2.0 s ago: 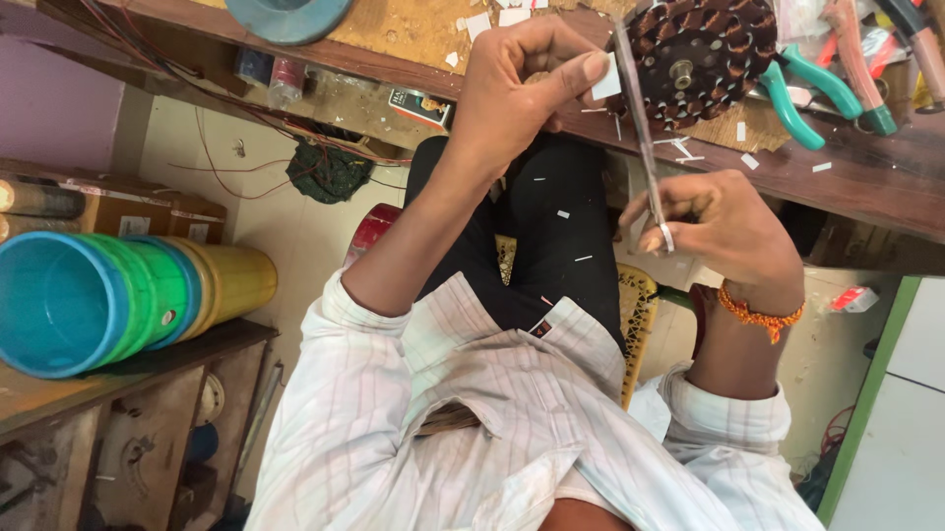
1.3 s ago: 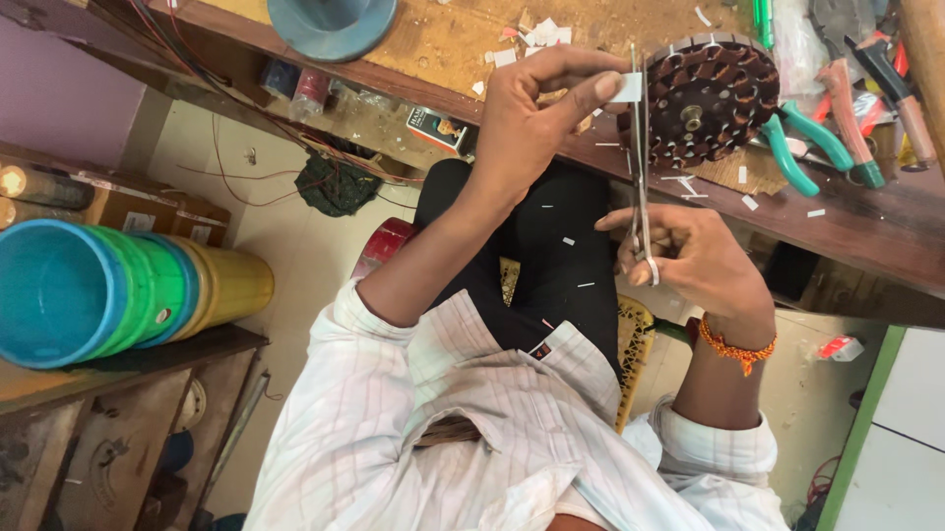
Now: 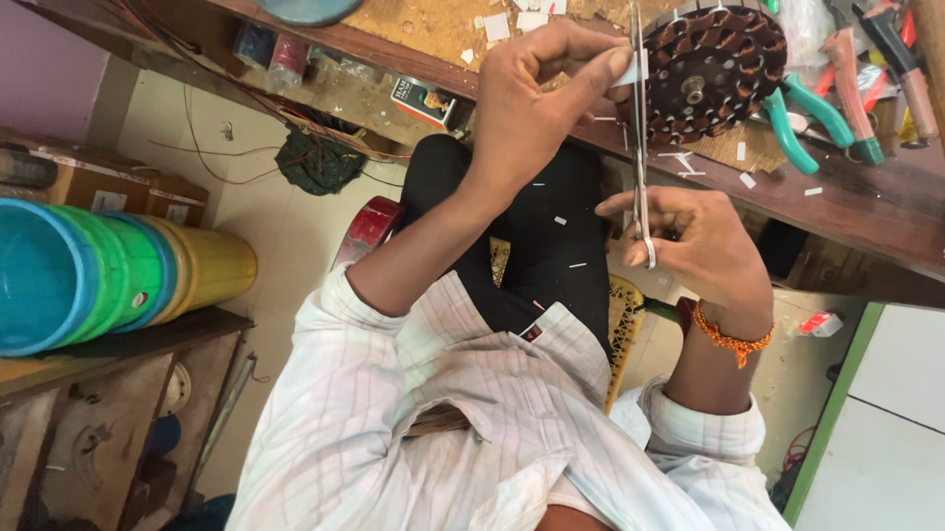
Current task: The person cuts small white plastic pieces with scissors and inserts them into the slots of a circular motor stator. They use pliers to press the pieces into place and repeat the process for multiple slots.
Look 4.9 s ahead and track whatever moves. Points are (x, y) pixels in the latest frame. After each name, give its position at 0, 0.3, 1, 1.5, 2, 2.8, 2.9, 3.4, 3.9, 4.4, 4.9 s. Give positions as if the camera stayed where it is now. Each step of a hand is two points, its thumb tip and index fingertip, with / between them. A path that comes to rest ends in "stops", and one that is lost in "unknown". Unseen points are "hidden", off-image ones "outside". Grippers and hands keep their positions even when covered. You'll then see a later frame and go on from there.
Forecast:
silver metal scissors: (642, 140) (663, 115) outside outside stops
small white plastic piece: (632, 69) (650, 36) (716, 205) (776, 213) (792, 207) (848, 210) (853, 212) (882, 219) (895, 226) (906, 233) hidden
left hand: (614, 57)/(624, 49) (636, 19)/(646, 12) (711, 207)/(710, 191) (765, 216)/(751, 207) (785, 203)/(784, 200) (837, 211)/(839, 202) (844, 213)/(855, 201) (869, 232)/(874, 218) (898, 232)/(944, 218) (902, 227)/(904, 217) (912, 240)/(904, 236)
right hand: (613, 263)/(607, 212) (636, 242)/(634, 212) outside (780, 218)/(794, 188) (805, 209)/(813, 208) (850, 209)/(854, 200) (856, 205)/(856, 206) (890, 210)/(904, 203) (920, 219)/outside (906, 229)/(932, 229) (931, 242)/outside

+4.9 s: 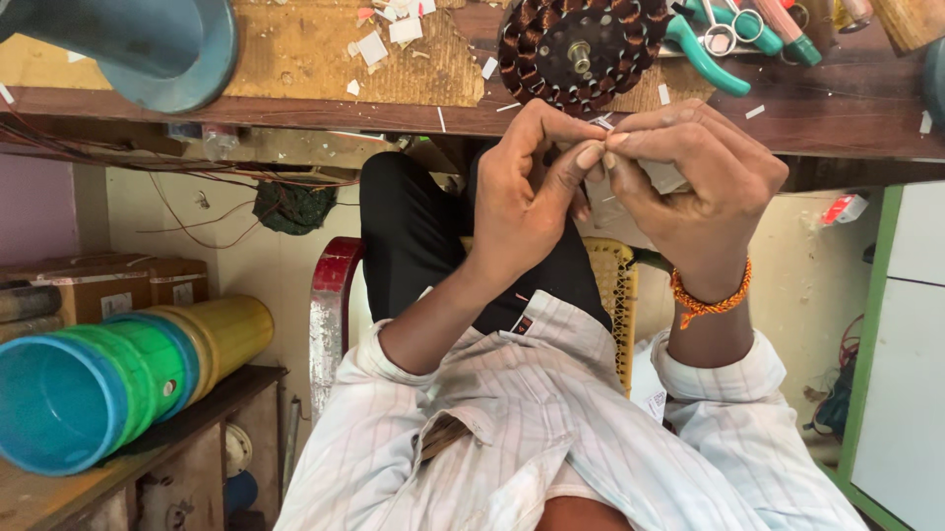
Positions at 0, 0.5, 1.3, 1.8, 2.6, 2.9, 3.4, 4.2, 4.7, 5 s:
small white plastic piece: hidden hidden (615, 137) (603, 136) (900, 185) outside (589, 167) (702, 53) (588, 127) (557, 157)
circular copper-wound motor stator: (582, 44) (582, 44) (582, 44) (582, 44) (582, 44) (582, 44) (582, 44) (573, 73) (577, 107) (579, 102)
left hand: (593, 144)/(596, 139) (542, 141)/(544, 121) (589, 176)/(606, 118) (575, 165)/(580, 140) unknown
right hand: (609, 141)/(625, 140) (581, 122)/(582, 121) (630, 121)/(624, 112) (611, 139)/(617, 135) (927, 197)/(925, 149) outside (602, 168)/(611, 164) (715, 32)/(727, 34) (585, 113)/(601, 115) (569, 146)/(570, 147)

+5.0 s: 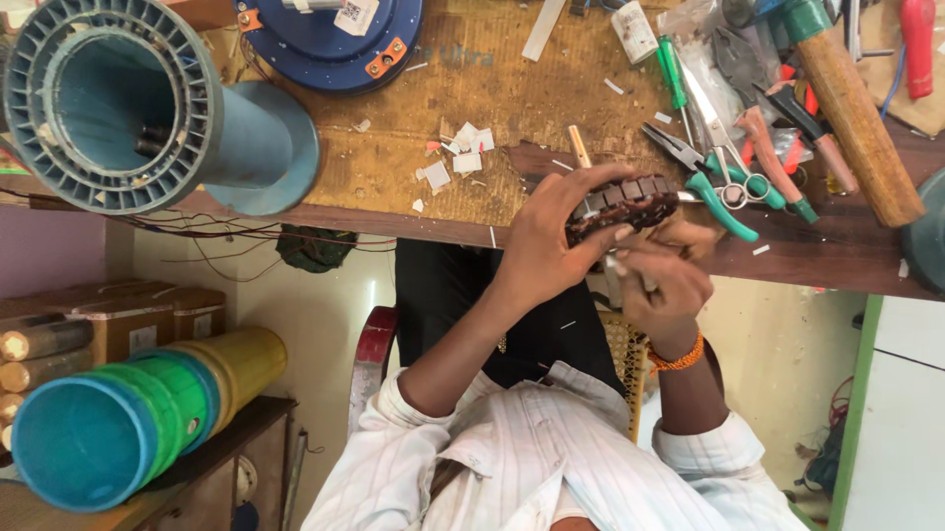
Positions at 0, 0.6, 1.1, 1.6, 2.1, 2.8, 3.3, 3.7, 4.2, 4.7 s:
small white plastic piece: (611, 263) (648, 265) (642, 264) (694, 226) (683, 217) (668, 229) (675, 228) (666, 239) (655, 253) (640, 280)
circular copper-wound motor stator: (623, 208) (627, 222) (619, 214) (649, 215) (649, 213) (652, 218) (663, 217) (669, 200) (653, 240) (633, 263)
left hand: (621, 235)/(623, 171) (625, 244)/(635, 190) (636, 233)/(653, 182) (665, 238)/(685, 190) (669, 233)/(689, 182) (653, 238)/(667, 191) (667, 239)/(676, 188) (671, 219)/(676, 172) (642, 265)/(664, 209) (639, 294)/(618, 238)
right hand: (622, 254)/(624, 256) (647, 251)/(663, 260) (655, 257)/(663, 258) (702, 212)/(714, 220) (706, 221)/(704, 218) (690, 231)/(692, 223) (693, 243)/(689, 234) (694, 221)/(678, 208) (643, 258)/(685, 205) (633, 280)/(661, 248)

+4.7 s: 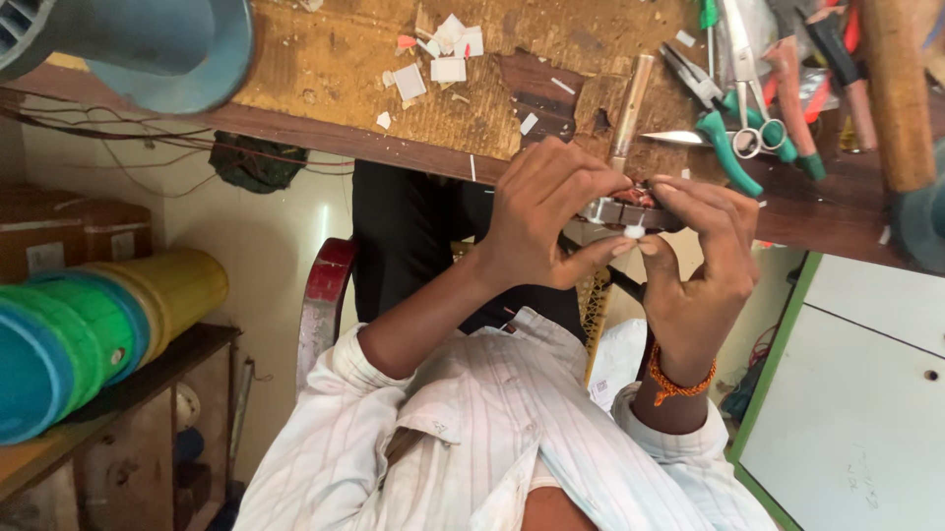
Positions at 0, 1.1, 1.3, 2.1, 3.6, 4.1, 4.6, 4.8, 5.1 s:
circular copper-wound motor stator: (628, 211) (603, 226) (607, 227) (604, 211) (632, 173) (638, 177) (621, 175) (614, 182) (630, 180)
slim green-handled screwdriver: (709, 18) (709, 18) (709, 18) (709, 18) outside (826, 183) (711, 234) (682, 279) (718, 267)
left hand: (629, 245)/(617, 180) (601, 258)/(590, 200) (601, 252)/(598, 183) (597, 227)/(582, 172) (624, 199)/(644, 135) (621, 201)/(635, 144) (627, 203)/(639, 140) (620, 206)/(639, 153) (631, 207)/(647, 147)
right hand: (627, 230)/(660, 196) (603, 259)/(649, 207) (625, 234)/(640, 202) (614, 258)/(646, 187) outside (784, 190)/outside (690, 225)/(729, 188) (661, 248)/(702, 222) (704, 241)/(742, 221)

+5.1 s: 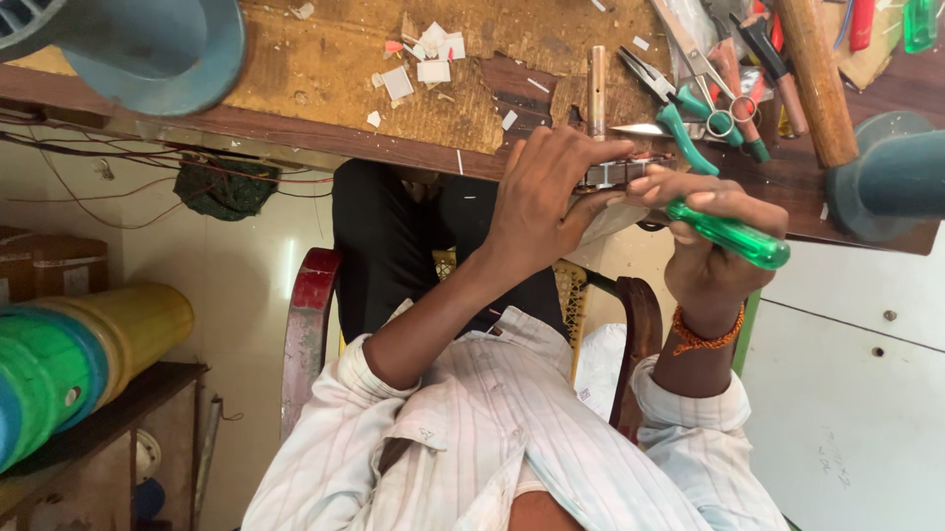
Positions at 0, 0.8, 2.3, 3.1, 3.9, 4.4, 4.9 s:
circular copper-wound motor stator: (611, 174) (630, 206) (602, 158) (591, 154) (582, 152) (588, 148) (580, 141)
slim green-handled screwdriver: (706, 224) (772, 194) (729, 182) (745, 154) (730, 151) (740, 149) (722, 171)
left hand: (613, 199)/(625, 142) (635, 230)/(657, 172) (608, 193)/(625, 130) (596, 183)/(599, 124) (580, 177)/(587, 117) (588, 172)/(596, 114) (583, 163)/(594, 105)
right hand: (684, 216)/(714, 198) (781, 210)/(792, 173) (723, 177)/(730, 150) (754, 159)/(748, 131) (728, 153)/(724, 123) (736, 149)/(734, 117) (691, 155)/(707, 131)

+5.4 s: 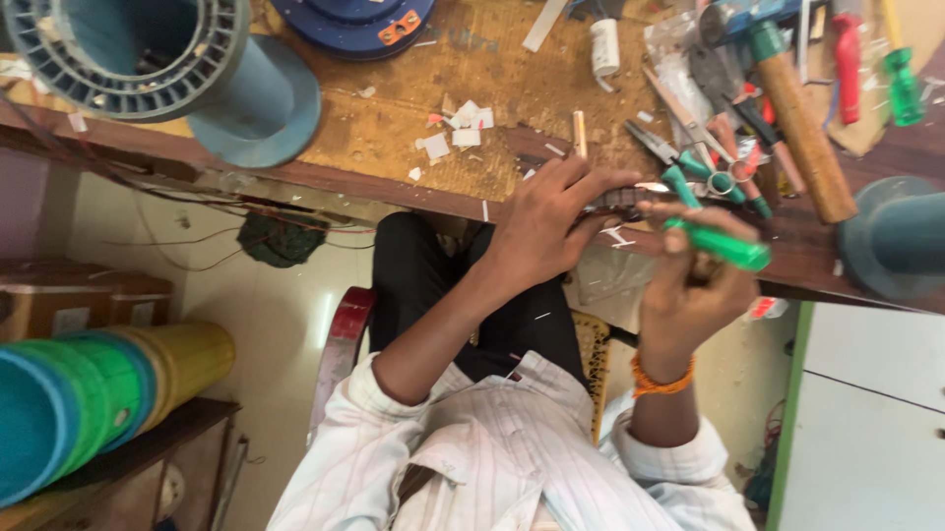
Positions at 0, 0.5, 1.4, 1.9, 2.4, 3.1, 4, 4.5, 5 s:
silver metal scissors: (691, 130) (691, 130) (691, 130) (691, 130) (691, 130) (691, 130) (691, 130) (696, 140) (696, 154)
circular copper-wound motor stator: (605, 202) (606, 192) (606, 206) (606, 204) (589, 181) (591, 213) (594, 185) (609, 140) (609, 140)
slim green-handled screwdriver: (701, 237) (669, 245) (708, 242) (809, 196) (617, 93) stops
left hand: (612, 219)/(633, 171) (610, 213)/(628, 162) (604, 223)/(628, 177) (600, 220)/(619, 170) (584, 187)/(591, 137) (605, 216)/(606, 161) (599, 194)/(608, 150) (574, 95)/(557, 35) (438, 215)/(433, 173)
right hand: (676, 216)/(694, 214) (650, 223)/(671, 214) (685, 236)/(706, 216) (792, 193)/(791, 174) (688, 137)/(703, 109) (617, 208)/(617, 192) (699, 207)/(684, 188) (727, 172)/(731, 160) (705, 159)/(713, 139)

